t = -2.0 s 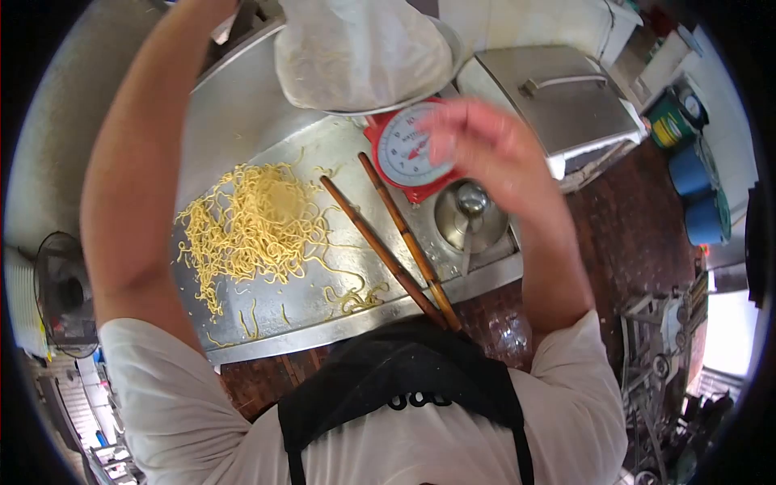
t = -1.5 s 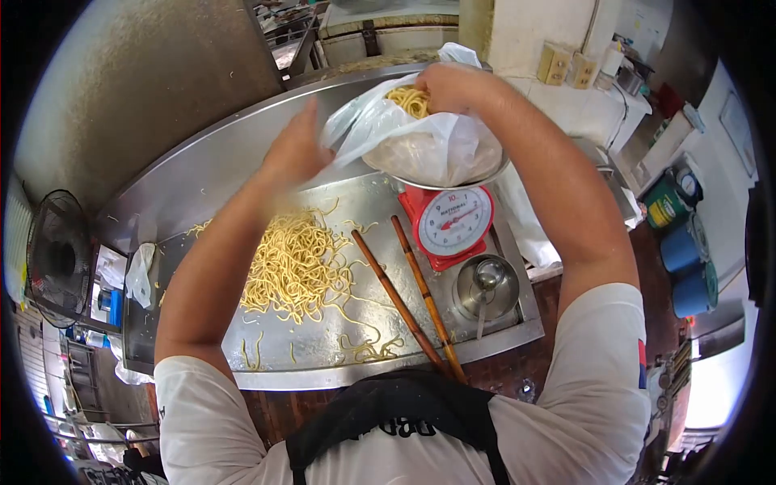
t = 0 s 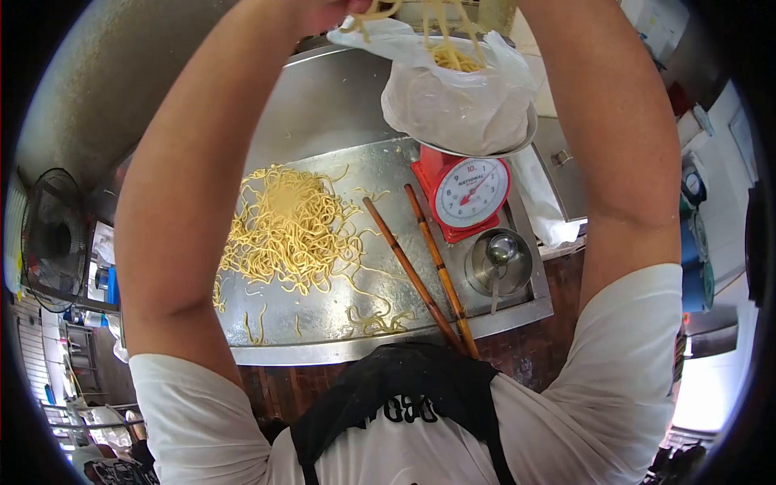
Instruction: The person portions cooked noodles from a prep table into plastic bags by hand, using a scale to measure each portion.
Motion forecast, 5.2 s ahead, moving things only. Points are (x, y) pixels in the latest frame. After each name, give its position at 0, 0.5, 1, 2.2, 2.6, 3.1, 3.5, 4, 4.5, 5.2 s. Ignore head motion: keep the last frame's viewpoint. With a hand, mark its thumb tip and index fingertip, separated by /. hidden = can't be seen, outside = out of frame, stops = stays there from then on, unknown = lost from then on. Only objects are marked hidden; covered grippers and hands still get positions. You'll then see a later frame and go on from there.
white plastic bag filled with noodles: (458, 97) hidden hidden (323, 122) (274, 328) (297, 321) (297, 320) (294, 317) (291, 316) (300, 324)

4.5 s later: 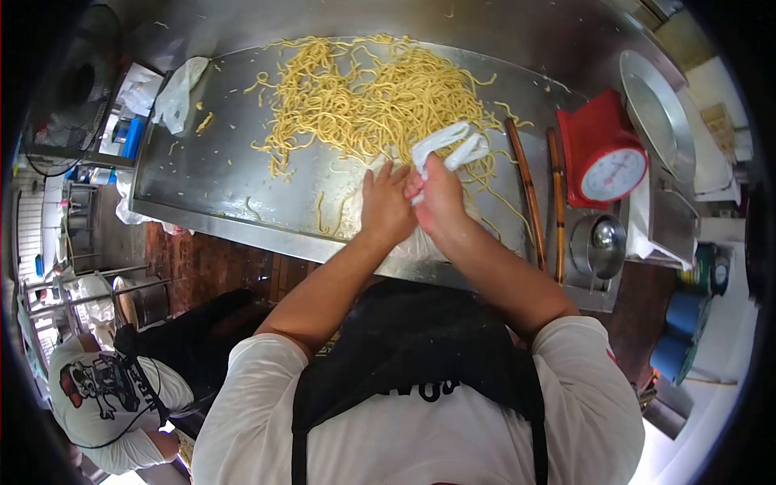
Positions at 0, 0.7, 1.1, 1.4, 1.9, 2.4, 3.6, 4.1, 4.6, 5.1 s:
white plastic bag filled with noodles: (412, 221) (420, 233) (425, 235) (421, 231) (418, 236) (423, 233) (422, 227) (422, 229) (428, 222) (419, 220)
left hand: (421, 205)/(414, 171) (426, 208)/(429, 177) (425, 206)/(426, 180) (425, 208)/(427, 181) (429, 214)/(433, 198) (423, 199)/(428, 194) (415, 202)/(427, 182) (414, 201)/(413, 193) (425, 209)/(422, 210) (423, 194)/(417, 202)
right hand: (428, 151)/(420, 167) (420, 217)/(427, 203) (414, 208)/(418, 202) (416, 219)/(406, 218) (435, 199)/(431, 207) (429, 219)/(436, 203) (423, 187)/(422, 183) (422, 200)/(425, 177) (425, 206)/(428, 206) (426, 200)/(425, 203)

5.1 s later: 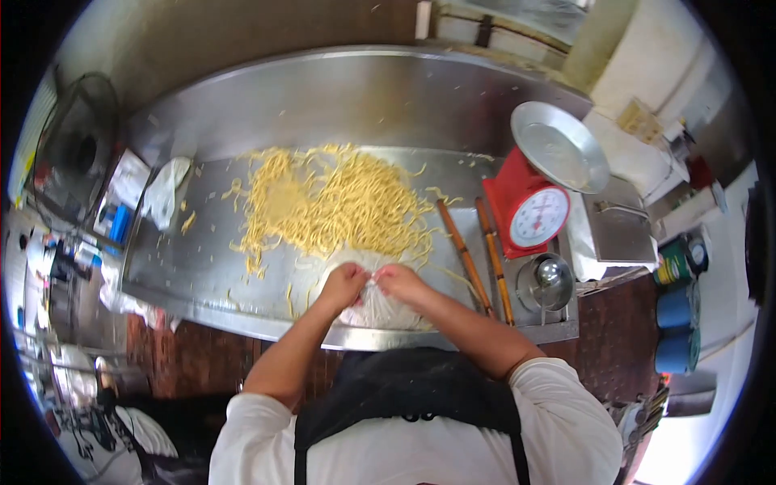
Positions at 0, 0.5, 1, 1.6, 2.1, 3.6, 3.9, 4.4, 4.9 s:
right hand: (373, 278)/(373, 281) (383, 267)/(384, 275) (376, 254)/(379, 271) (381, 294)/(394, 293) (377, 293)/(386, 294) (375, 280)/(369, 269) (372, 279)/(371, 265) (375, 273)/(383, 273) (378, 286)/(382, 286)

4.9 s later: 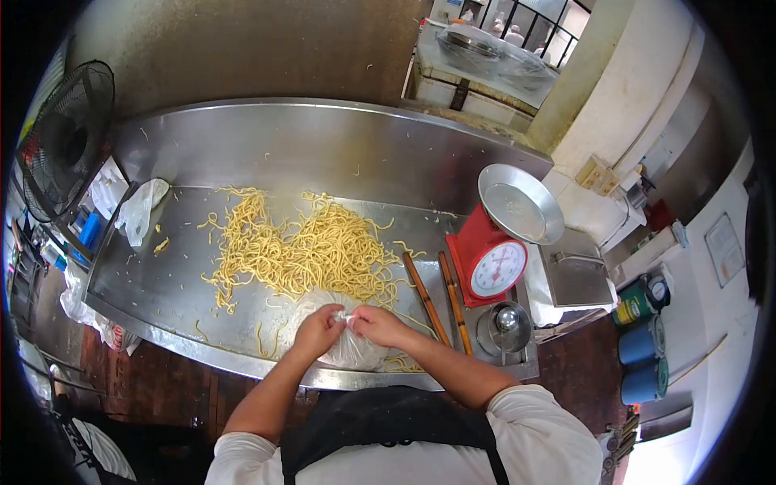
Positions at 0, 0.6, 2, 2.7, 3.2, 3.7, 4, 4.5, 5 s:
white plastic bag filled with noodles: (339, 333) (327, 330) outside outside hidden hidden hidden hidden hidden
left hand: (343, 325)/(338, 308) (301, 327)/(299, 317) outside outside outside unknown
right hand: (349, 327)/(352, 328) (331, 315)/(345, 316) outside unknown

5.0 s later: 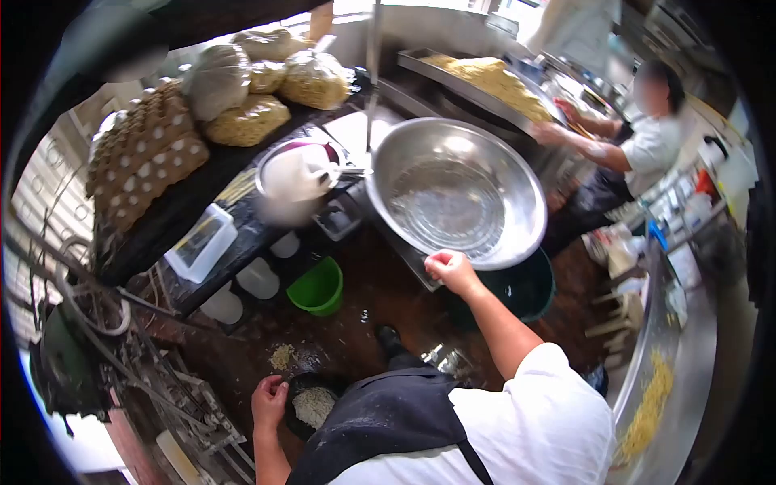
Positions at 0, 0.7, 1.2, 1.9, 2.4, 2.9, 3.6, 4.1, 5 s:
empty white plastic bag: hidden hidden hidden hidden (573, 34) (578, 39) (483, 220) (519, 221) (593, 336)
left hand: (285, 386)/(280, 380) (413, 318)/(405, 310) (473, 280)/(464, 273) (447, 240)/(442, 234) (454, 237)/(450, 232) (455, 241)/(451, 236) (481, 176)/(506, 200) (490, 183)/(506, 200) (593, 282)/(596, 309)
right hand: (428, 262)/(429, 264) (521, 302)/(520, 303) (556, 250)/(554, 253) (595, 45)/(584, 39) (591, 11)/(578, 4) (606, 38)/(595, 45) (533, 237)/(538, 232) (546, 256)/(544, 243) (590, 388)/(585, 376)

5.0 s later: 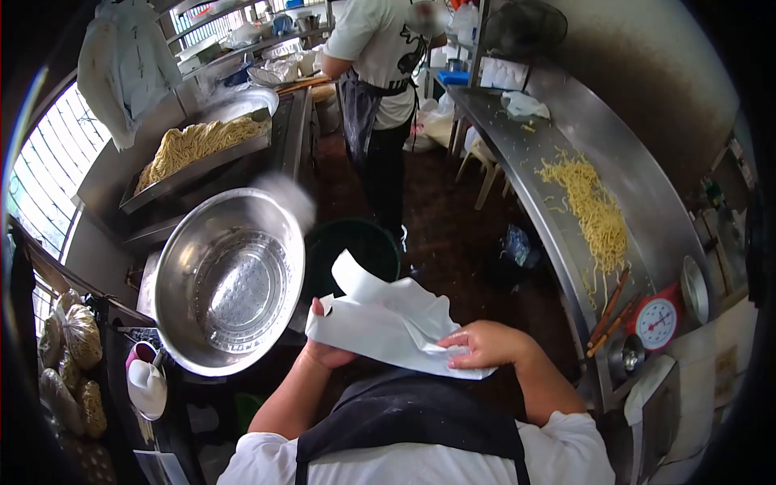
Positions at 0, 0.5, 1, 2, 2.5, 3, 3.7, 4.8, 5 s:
empty white plastic bag: (394, 325) (405, 324) (390, 318) (382, 341) (376, 320) (365, 314) (452, 333) (560, 241) (572, 242)
left hand: (315, 301)/(373, 293) (363, 341)/(382, 318) (349, 305)/(364, 309) (370, 348)/(384, 321) (363, 315)/(375, 313) (378, 361)/(401, 336) (442, 339)/(457, 320) (575, 211)/(584, 235) (573, 207)/(579, 230)
right hand: (452, 366)/(443, 348) (461, 353)/(457, 340) (436, 329)/(444, 322) (423, 310)/(418, 319) (429, 286)/(414, 287) (368, 305)/(390, 271) (467, 302)/(471, 306) (572, 229)/(581, 230) (568, 214)/(578, 217)

